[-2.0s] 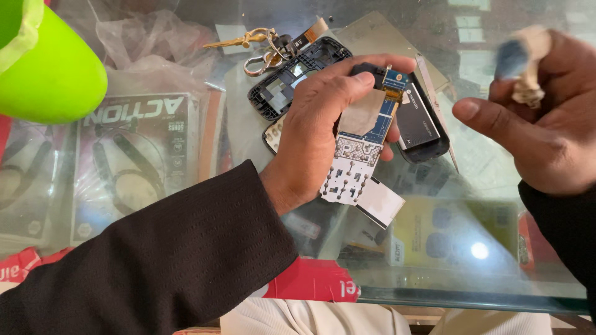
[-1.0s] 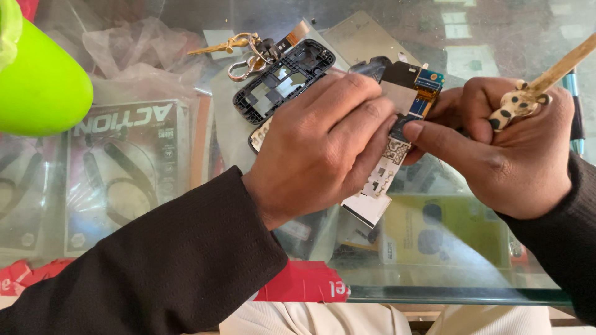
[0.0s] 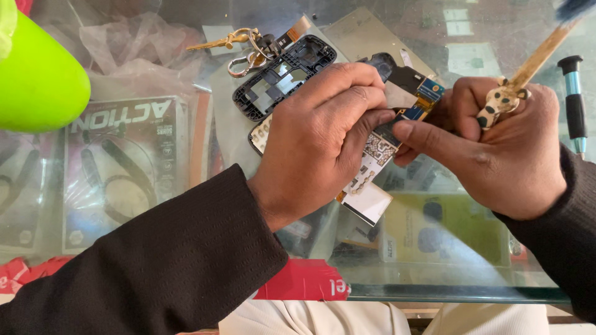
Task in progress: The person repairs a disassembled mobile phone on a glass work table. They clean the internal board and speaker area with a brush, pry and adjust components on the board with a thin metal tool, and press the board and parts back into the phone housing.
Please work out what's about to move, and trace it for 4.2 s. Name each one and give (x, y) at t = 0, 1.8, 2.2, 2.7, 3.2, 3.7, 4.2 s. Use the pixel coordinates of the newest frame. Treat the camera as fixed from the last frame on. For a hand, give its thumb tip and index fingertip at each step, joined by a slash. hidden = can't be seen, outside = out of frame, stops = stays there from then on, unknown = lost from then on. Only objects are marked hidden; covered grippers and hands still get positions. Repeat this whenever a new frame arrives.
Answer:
blue phone circuit board with white keypad: (386, 138) (449, 148) (433, 133) (422, 126) (424, 124) (417, 116) (382, 91)
white and blue toothbrush: (504, 97) (561, 78) (547, 73) (546, 77) (549, 76) (547, 74) (498, 71)
beige piece of shielding tape: (399, 96) hidden (364, 72) (313, 202) (315, 237) hidden hidden
right hand: (408, 125)/(474, 150) (441, 124)/(456, 134) (451, 108)/(446, 122) (443, 107)/(502, 139) (444, 102)/(449, 126) (439, 106)/(489, 139) (477, 84)/(470, 95)

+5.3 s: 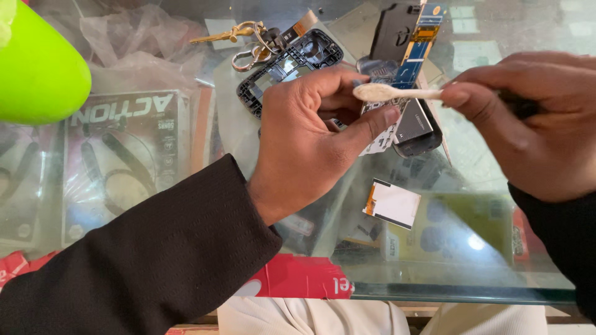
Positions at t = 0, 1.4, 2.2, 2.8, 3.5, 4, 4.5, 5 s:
blue phone circuit board with white keypad: (396, 84) (399, 94) (397, 96) (407, 96) (387, 103) (383, 135) (381, 134) (385, 140)
white and blue toothbrush: (466, 95) (483, 81) (488, 82) (484, 101) (483, 102) (490, 93) (491, 88) (483, 96)
left hand: (395, 113)/(386, 98) (400, 128)/(384, 112) (402, 130)/(387, 115) (404, 132)/(397, 109) (371, 114)/(393, 89) (372, 135)/(378, 122) (369, 127)/(376, 121) (369, 136)/(374, 125)
right hand: (444, 86)/(458, 80) (466, 83)/(471, 64) (465, 116)/(470, 81) (479, 108)/(484, 76) (467, 109)/(477, 89) (466, 112)/(479, 87) (485, 96)/(496, 82) (489, 83)/(503, 70)

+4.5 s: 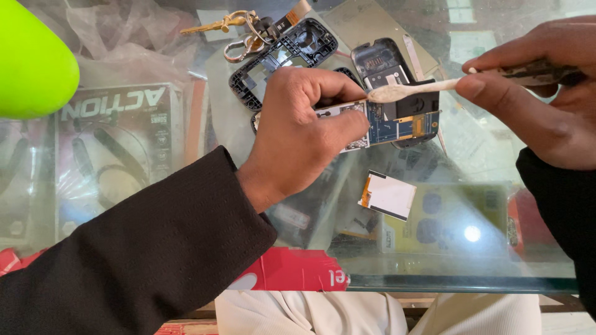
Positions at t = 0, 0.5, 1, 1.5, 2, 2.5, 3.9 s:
blue phone circuit board with white keypad: (375, 124) (379, 130) (378, 139) (377, 135) (379, 139) (381, 139) (373, 70)
white and blue toothbrush: (486, 76) (479, 85) (466, 111) stops
thin flat metal pry tool: (419, 74) (419, 74) (419, 74) (419, 74) (442, 160) (466, 194) (464, 53)
left hand: (362, 117)/(370, 111) (363, 126)/(368, 114) (364, 133)/(369, 127) (361, 133)/(368, 126) (364, 135)/(368, 129) (364, 134)/(368, 127) (359, 71)/(371, 58)
right hand: (480, 85)/(492, 71) (484, 72)/(498, 59) (241, 324)/(260, 276) outside/(262, 324) (435, 241)/(456, 189) (439, 291)/(470, 241) (475, 79)/(465, 57)

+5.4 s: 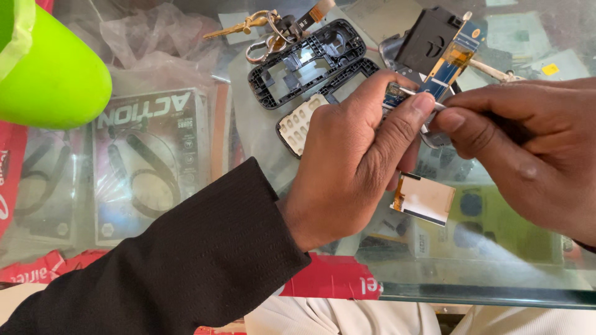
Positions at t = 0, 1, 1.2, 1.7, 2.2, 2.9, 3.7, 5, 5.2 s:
blue phone circuit board with white keypad: (421, 95) (415, 99) (416, 98) (416, 99) (418, 94) (412, 93) (372, 69) stops
thin flat metal pry tool: (436, 105) (418, 114) (419, 114) (417, 116) (421, 110) (425, 105) (491, 68) (489, 146) (495, 139)
left hand: (426, 101)/(429, 108) (410, 99)/(396, 131) (410, 100)/(393, 128) (409, 99)/(383, 133) (419, 94)/(402, 127) (424, 115)/(417, 108) (383, 89)/(388, 86) (389, 99)/(384, 77) (390, 103)/(384, 81)
right hand: (446, 111)/(439, 109) (427, 126)/(422, 126) (427, 129)/(421, 124) (425, 130)/(424, 121) (427, 123)/(431, 117) (434, 112)/(439, 98) (473, 89)/(462, 72) (435, 160)/(444, 134) (453, 138)/(450, 138)

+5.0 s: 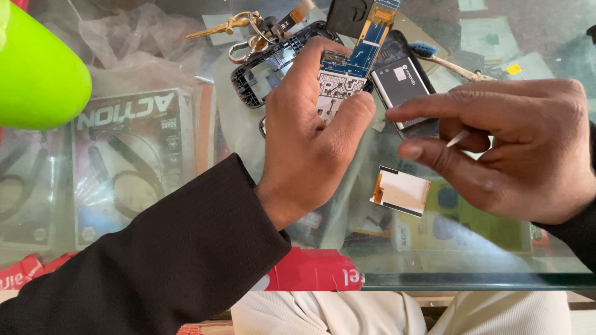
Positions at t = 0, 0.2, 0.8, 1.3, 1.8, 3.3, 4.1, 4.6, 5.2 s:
blue phone circuit board with white keypad: (346, 67) (346, 67) (361, 68) (365, 74) (372, 75) (412, 93) (408, 93) stops
thin flat metal pry tool: (458, 139) (464, 133) (497, 140) (487, 111) (488, 128) (403, 97) (391, 90) (389, 90) (387, 87)
left hand: (362, 94)/(357, 74) (363, 97)/(358, 77) (371, 108)/(364, 78) (373, 116)/(372, 85) (375, 119)/(376, 80) (402, 104)/(406, 107) (399, 102)/(383, 115) (393, 104)/(378, 119) (397, 97)/(384, 109)
right hand: (407, 152)/(414, 127) (423, 130)/(421, 131) (422, 137)/(423, 123) (436, 113)/(439, 117) (443, 126)/(449, 141) (423, 107)/(427, 77) (413, 107)/(409, 82) (411, 108)/(411, 89) (408, 109)/(408, 78)

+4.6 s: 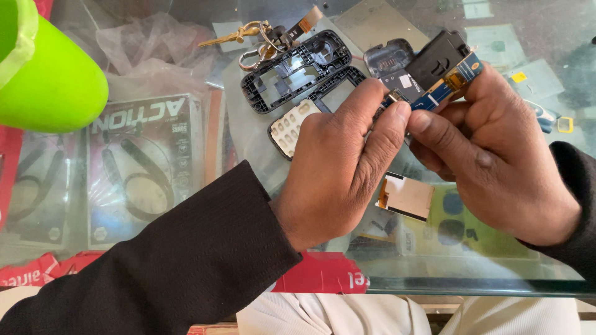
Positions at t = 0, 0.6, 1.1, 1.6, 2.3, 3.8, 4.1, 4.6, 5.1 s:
thin flat metal pry tool: (395, 100) (393, 96) (407, 111) (401, 109) (407, 95) (403, 108) (403, 104) stops
left hand: (399, 114)/(384, 128) (402, 107)/(390, 118) (399, 120)/(411, 102) (406, 122)/(406, 110) (409, 114)/(395, 120) (405, 124)/(403, 111) (408, 121)/(398, 122) (410, 121)/(402, 113) (406, 118)/(391, 125)
right hand: (416, 117)/(416, 98) (413, 118)/(413, 88) (424, 130)/(422, 90) (419, 128)/(418, 116) (422, 120)/(424, 109) (424, 132)/(422, 120) (419, 126)/(428, 130) (424, 125)/(422, 111) (420, 125)/(418, 113)

